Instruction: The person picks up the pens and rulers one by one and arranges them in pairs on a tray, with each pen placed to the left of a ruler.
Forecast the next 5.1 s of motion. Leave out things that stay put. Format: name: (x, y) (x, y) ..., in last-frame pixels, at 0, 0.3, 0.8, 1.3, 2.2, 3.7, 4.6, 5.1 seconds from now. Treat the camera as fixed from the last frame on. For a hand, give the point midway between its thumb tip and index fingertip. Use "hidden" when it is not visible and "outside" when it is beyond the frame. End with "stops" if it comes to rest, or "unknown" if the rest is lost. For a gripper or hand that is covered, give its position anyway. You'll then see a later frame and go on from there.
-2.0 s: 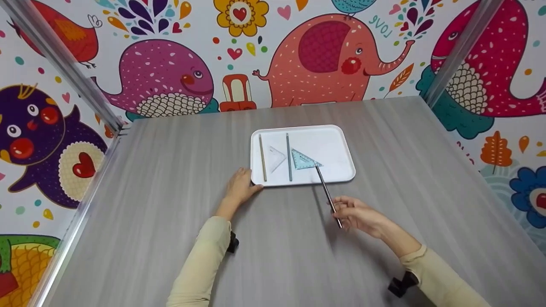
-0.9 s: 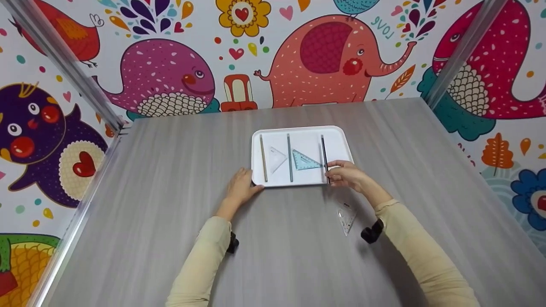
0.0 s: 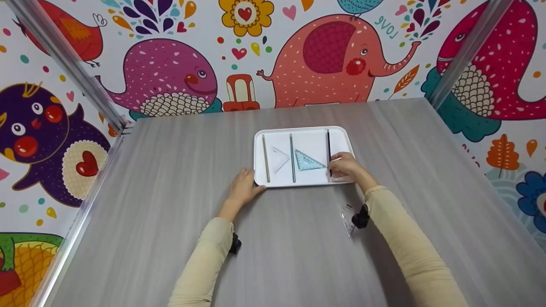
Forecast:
right hand: (328, 169) (329, 170) (332, 170) (332, 170) (342, 162) (341, 209) (349, 220) (350, 222)

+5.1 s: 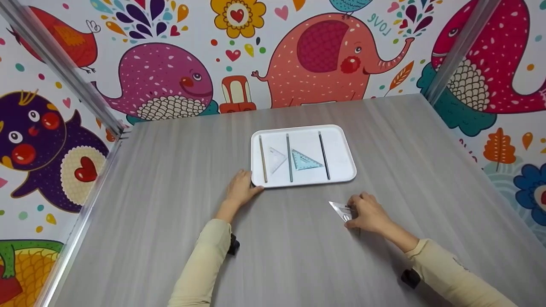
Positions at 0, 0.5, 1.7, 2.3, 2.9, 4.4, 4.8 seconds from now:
clear triangle ruler with dark markings: (344, 212) (344, 214) (347, 220) (346, 209) (344, 196) (342, 169) (341, 163)
right hand: (348, 220) (348, 221) (347, 214) (345, 199) (346, 187) (345, 165) (346, 159)

